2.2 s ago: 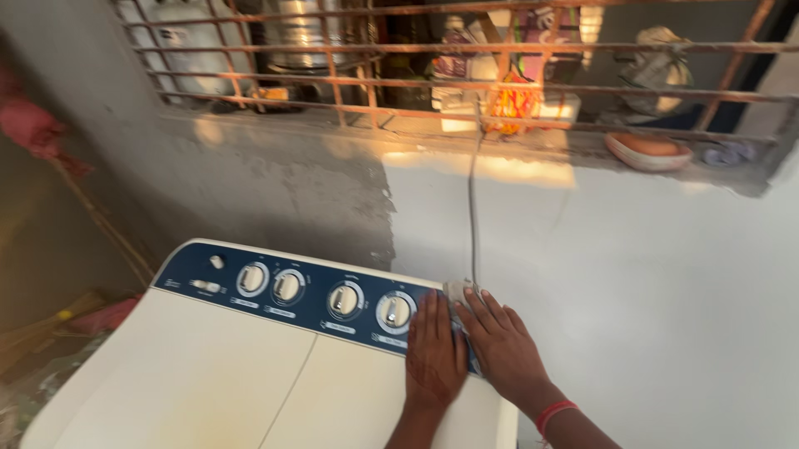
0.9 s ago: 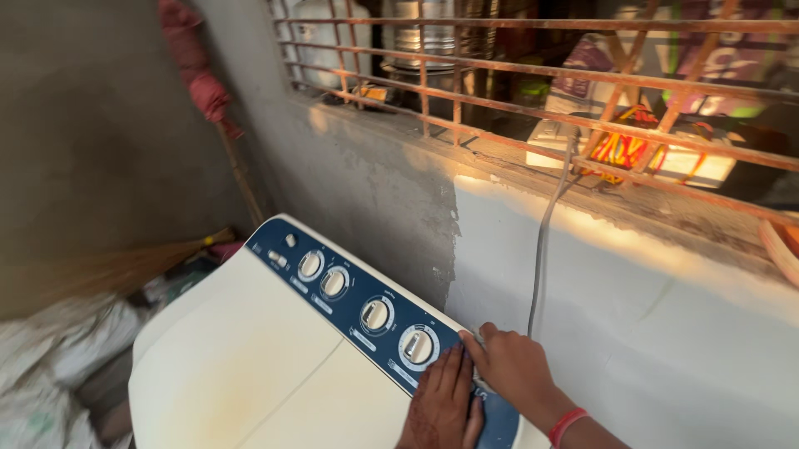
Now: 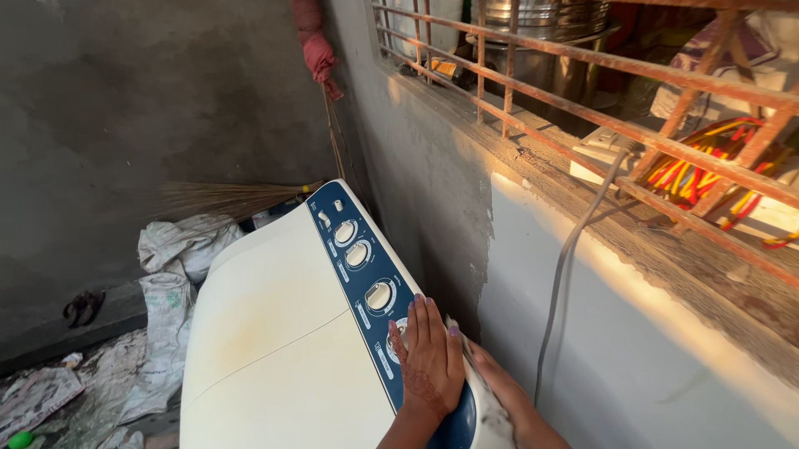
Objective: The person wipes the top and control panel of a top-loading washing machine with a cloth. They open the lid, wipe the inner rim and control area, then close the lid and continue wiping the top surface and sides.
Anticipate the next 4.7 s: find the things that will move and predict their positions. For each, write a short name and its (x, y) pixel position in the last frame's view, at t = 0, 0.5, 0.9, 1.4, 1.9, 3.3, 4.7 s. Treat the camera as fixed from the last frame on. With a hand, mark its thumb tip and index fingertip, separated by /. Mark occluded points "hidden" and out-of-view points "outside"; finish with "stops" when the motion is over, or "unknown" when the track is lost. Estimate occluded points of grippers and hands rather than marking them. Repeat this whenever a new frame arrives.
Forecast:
grey cleaning cloth: (488, 405) (452, 332) (490, 388) (523, 447) outside outside (411, 434)
left hand: (451, 333)/(425, 304) (447, 332)/(427, 302) (450, 329)/(427, 301) (452, 336)/(437, 309) (429, 412)/(421, 369) outside outside
right hand: (474, 345)/(459, 336) (434, 297)/(417, 294) (469, 354)/(450, 366) (519, 401)/(498, 408) (525, 418)/(523, 419) outside outside/(405, 440)

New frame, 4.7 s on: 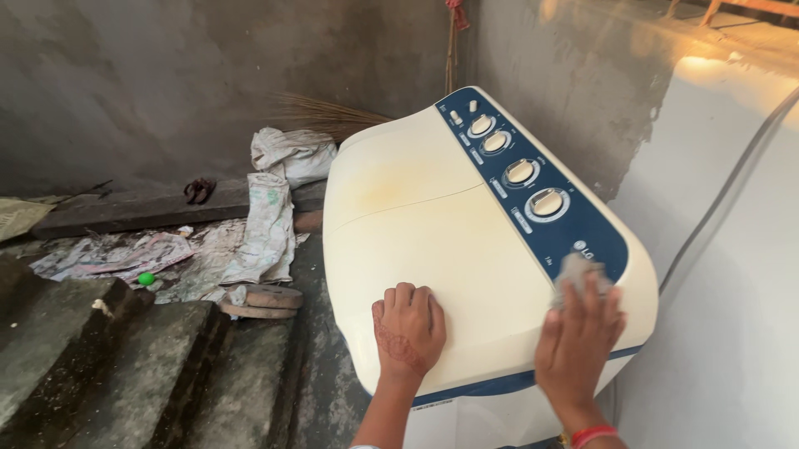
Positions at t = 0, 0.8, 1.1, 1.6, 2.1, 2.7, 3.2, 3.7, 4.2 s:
grey cleaning cloth: (578, 276) (410, 342) (387, 365) (374, 399) (353, 343) (356, 325) (367, 359) (415, 412) (457, 403)
left hand: (430, 301)/(429, 299) (372, 287)/(419, 297) (352, 332)/(380, 320) (364, 384)/(336, 345) (356, 355)/(338, 333) (341, 322)/(345, 308) (365, 363)/(365, 350) (392, 405)/(393, 388) (456, 437)/(454, 409)
right hand: (553, 316)/(568, 282) (384, 395)/(398, 354) (415, 401)/(386, 380) (383, 349)/(351, 353) (354, 319)/(348, 307) (382, 329)/(381, 319) (361, 333)/(363, 312) (380, 376)/(384, 364) (480, 422)/(479, 397)

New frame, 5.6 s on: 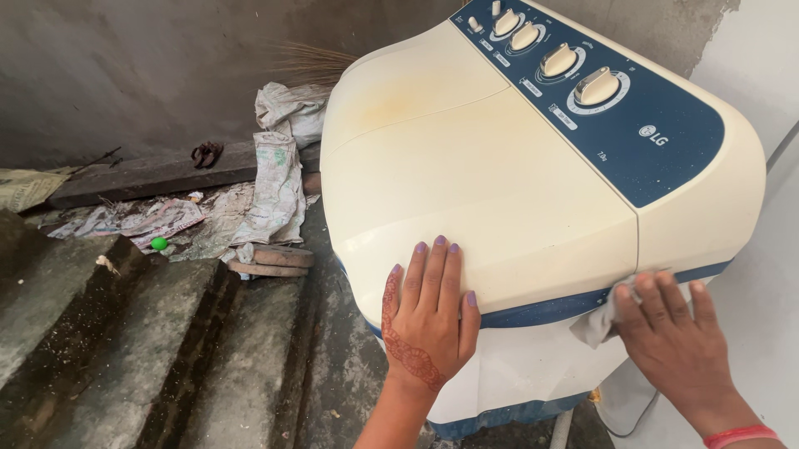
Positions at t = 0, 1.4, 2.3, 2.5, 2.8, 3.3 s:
grey cleaning cloth: (604, 319) (585, 346) (485, 345) (495, 314) (497, 356) (495, 367)
left hand: (463, 296)/(450, 248) (467, 304)/(452, 254) (452, 304)/(448, 258) (452, 299)/(454, 270) (434, 302)/(437, 292) (413, 290)/(408, 317)
right hand: (621, 323)/(625, 283) (528, 344)/(522, 348) (501, 336)/(491, 354) (527, 287)/(505, 320) (523, 289)/(498, 329) (541, 278)/(549, 343)

